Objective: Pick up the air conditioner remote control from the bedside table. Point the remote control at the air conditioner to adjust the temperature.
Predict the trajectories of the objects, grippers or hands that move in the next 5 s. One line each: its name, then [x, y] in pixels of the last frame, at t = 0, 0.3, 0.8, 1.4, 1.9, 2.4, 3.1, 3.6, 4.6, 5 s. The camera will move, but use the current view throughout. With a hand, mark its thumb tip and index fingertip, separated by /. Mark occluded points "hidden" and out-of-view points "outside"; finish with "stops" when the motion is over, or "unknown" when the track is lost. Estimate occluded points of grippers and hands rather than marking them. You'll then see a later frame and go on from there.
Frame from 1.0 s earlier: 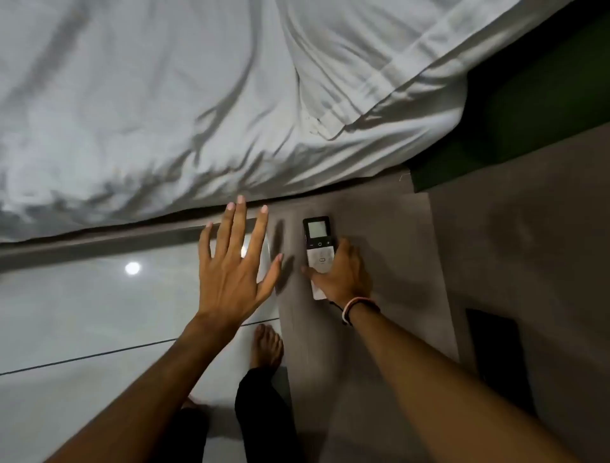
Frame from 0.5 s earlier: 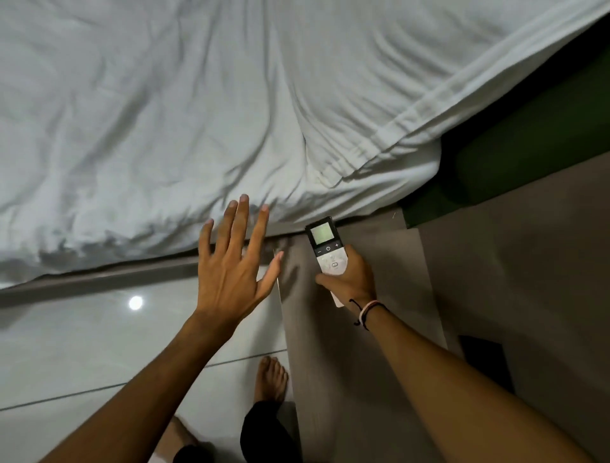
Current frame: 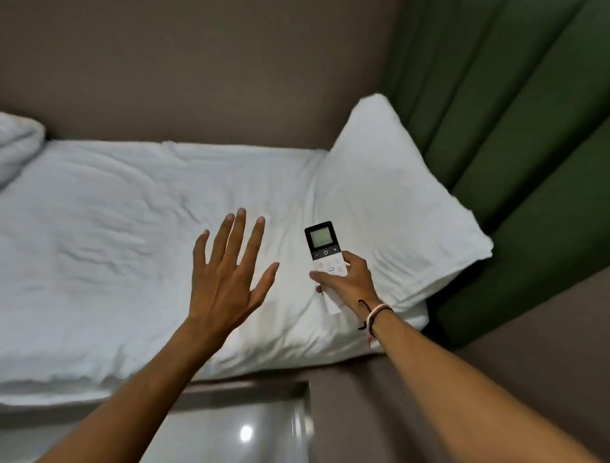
white and black air conditioner remote: [329, 265] [253, 149] outside hidden hidden hidden hidden hidden hidden hidden
left hand: [271, 261]/[256, 219] [146, 133]/[114, 68] unknown
right hand: [313, 280]/[324, 269] [245, 141]/[241, 147] outside unknown

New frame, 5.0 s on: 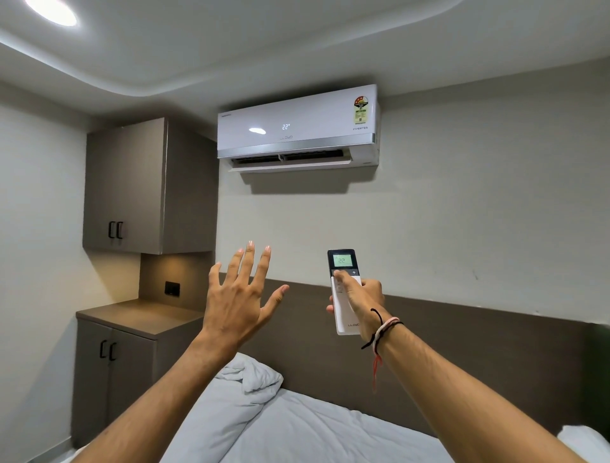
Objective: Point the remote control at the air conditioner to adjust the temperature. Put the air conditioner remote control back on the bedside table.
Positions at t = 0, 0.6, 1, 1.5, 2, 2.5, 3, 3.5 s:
white and black air conditioner remote: [346, 290] [345, 291] [347, 290] [344, 288] [366, 303] [440, 410] outside outside
left hand: [286, 285]/[266, 253] [283, 284]/[264, 251] [282, 284]/[263, 250] [285, 286]/[265, 254] [302, 310]/[283, 280] [393, 418]/[371, 378] outside outside
right hand: [335, 273]/[336, 289] [333, 274]/[335, 289] [337, 272]/[338, 286] [323, 287]/[356, 274] [348, 301]/[377, 287] [419, 407]/[445, 392] outside outside

